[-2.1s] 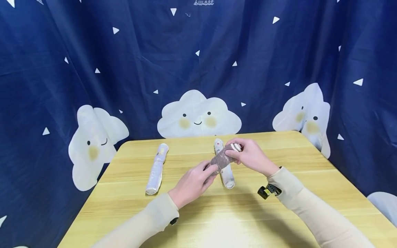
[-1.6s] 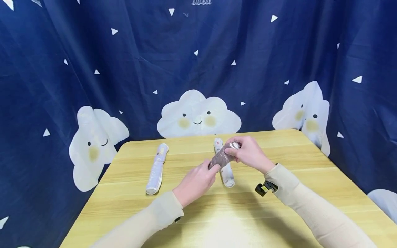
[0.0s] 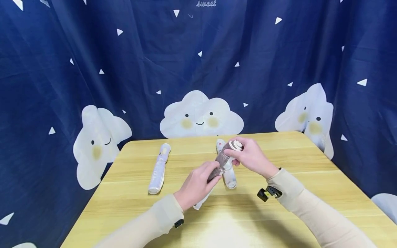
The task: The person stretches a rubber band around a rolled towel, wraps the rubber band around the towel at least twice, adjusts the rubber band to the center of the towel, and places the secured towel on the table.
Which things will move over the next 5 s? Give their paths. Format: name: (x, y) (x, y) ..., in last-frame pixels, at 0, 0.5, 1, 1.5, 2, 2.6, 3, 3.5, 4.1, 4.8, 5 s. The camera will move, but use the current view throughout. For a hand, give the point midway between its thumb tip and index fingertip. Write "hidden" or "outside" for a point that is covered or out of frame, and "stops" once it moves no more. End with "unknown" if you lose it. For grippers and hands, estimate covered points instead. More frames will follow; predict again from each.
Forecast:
left hand: (220, 172) (223, 171) (223, 179) (220, 180) (223, 176) (224, 173) (219, 174) (219, 179) (217, 180) (220, 174) (220, 170)
right hand: (225, 150) (225, 150) (229, 151) (230, 152) (226, 149) (227, 145) (226, 148) (229, 147) (226, 148) (228, 144) (229, 142)

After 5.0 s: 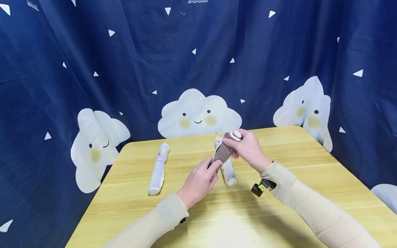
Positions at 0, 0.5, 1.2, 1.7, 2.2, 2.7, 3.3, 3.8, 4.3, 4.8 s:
left hand: (217, 169) (221, 167) (216, 169) (218, 173) (215, 181) (212, 171) (217, 174) stops

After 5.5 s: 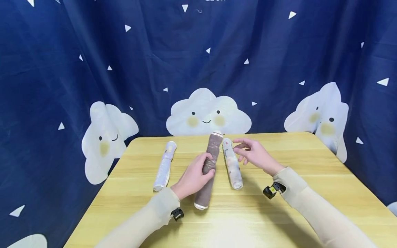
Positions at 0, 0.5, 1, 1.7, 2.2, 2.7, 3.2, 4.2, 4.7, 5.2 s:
brown rolled towel: (209, 169) (190, 164) (188, 162) (187, 165) (187, 164) stops
thin rubber band: (211, 163) (192, 157) hidden hidden hidden hidden hidden (186, 155) stops
left hand: (212, 165) (193, 158) (190, 155) (190, 157) (191, 157) (190, 157) (198, 157) (227, 155) (232, 154) (234, 156)
right hand: (232, 146) (235, 154) (237, 156) (239, 160) (239, 160) (241, 160) (243, 162) (250, 164) (252, 164) (254, 165)

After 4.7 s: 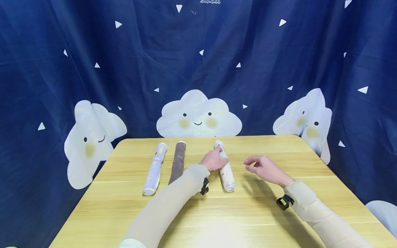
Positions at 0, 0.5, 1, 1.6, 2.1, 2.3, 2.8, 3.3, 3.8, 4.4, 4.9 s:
white patterned rolled towel: (224, 166) (223, 167) (222, 165) (217, 162) (212, 168) (210, 170) (206, 179) (204, 183) (201, 183) stops
thin rubber band: hidden hidden hidden (247, 162) (247, 162) (247, 162) (247, 162) (246, 162) (244, 164) (242, 161) (237, 162)
left hand: (224, 156) (226, 158) (223, 153) (219, 150) (218, 156) (216, 159) (215, 170) (212, 175) (209, 175) (207, 174) (206, 175)
right hand: (244, 166) (246, 167) (245, 167) (246, 165) (249, 165) (250, 164) (249, 162) (248, 165) (244, 163) (242, 152) (236, 158)

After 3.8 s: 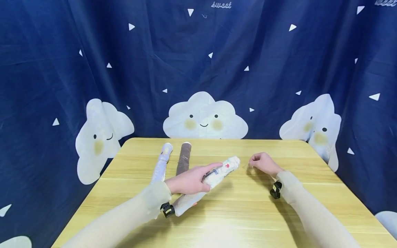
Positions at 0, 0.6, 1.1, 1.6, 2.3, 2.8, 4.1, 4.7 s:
thin rubber band: (249, 167) (248, 164) (243, 164) (241, 166) (239, 162) (228, 165) (223, 163) (224, 161)
left hand: (215, 176) (213, 176) (212, 176) (211, 176) (215, 178) (216, 178) (219, 171) (221, 167)
right hand: (249, 166) (249, 155) (242, 161) (242, 165) (233, 159) (223, 165) (223, 161) (225, 156)

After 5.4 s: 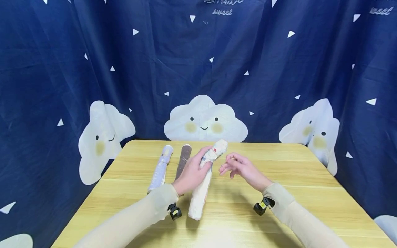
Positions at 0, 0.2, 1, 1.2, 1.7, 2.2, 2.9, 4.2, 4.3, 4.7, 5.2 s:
thin rubber band: (216, 154) (215, 150) (216, 155) (211, 151) (216, 153) (220, 159) (220, 160) hidden hidden hidden (218, 172)
left hand: (211, 155) (210, 152) (210, 159) (205, 153) (212, 155) (217, 159) (213, 166) (222, 170) (221, 171) (219, 176) (218, 178)
right hand: (225, 163) (217, 175) (225, 144) (227, 141) (222, 144) (214, 161) (222, 157) (222, 158) (221, 159) (221, 160) (224, 160)

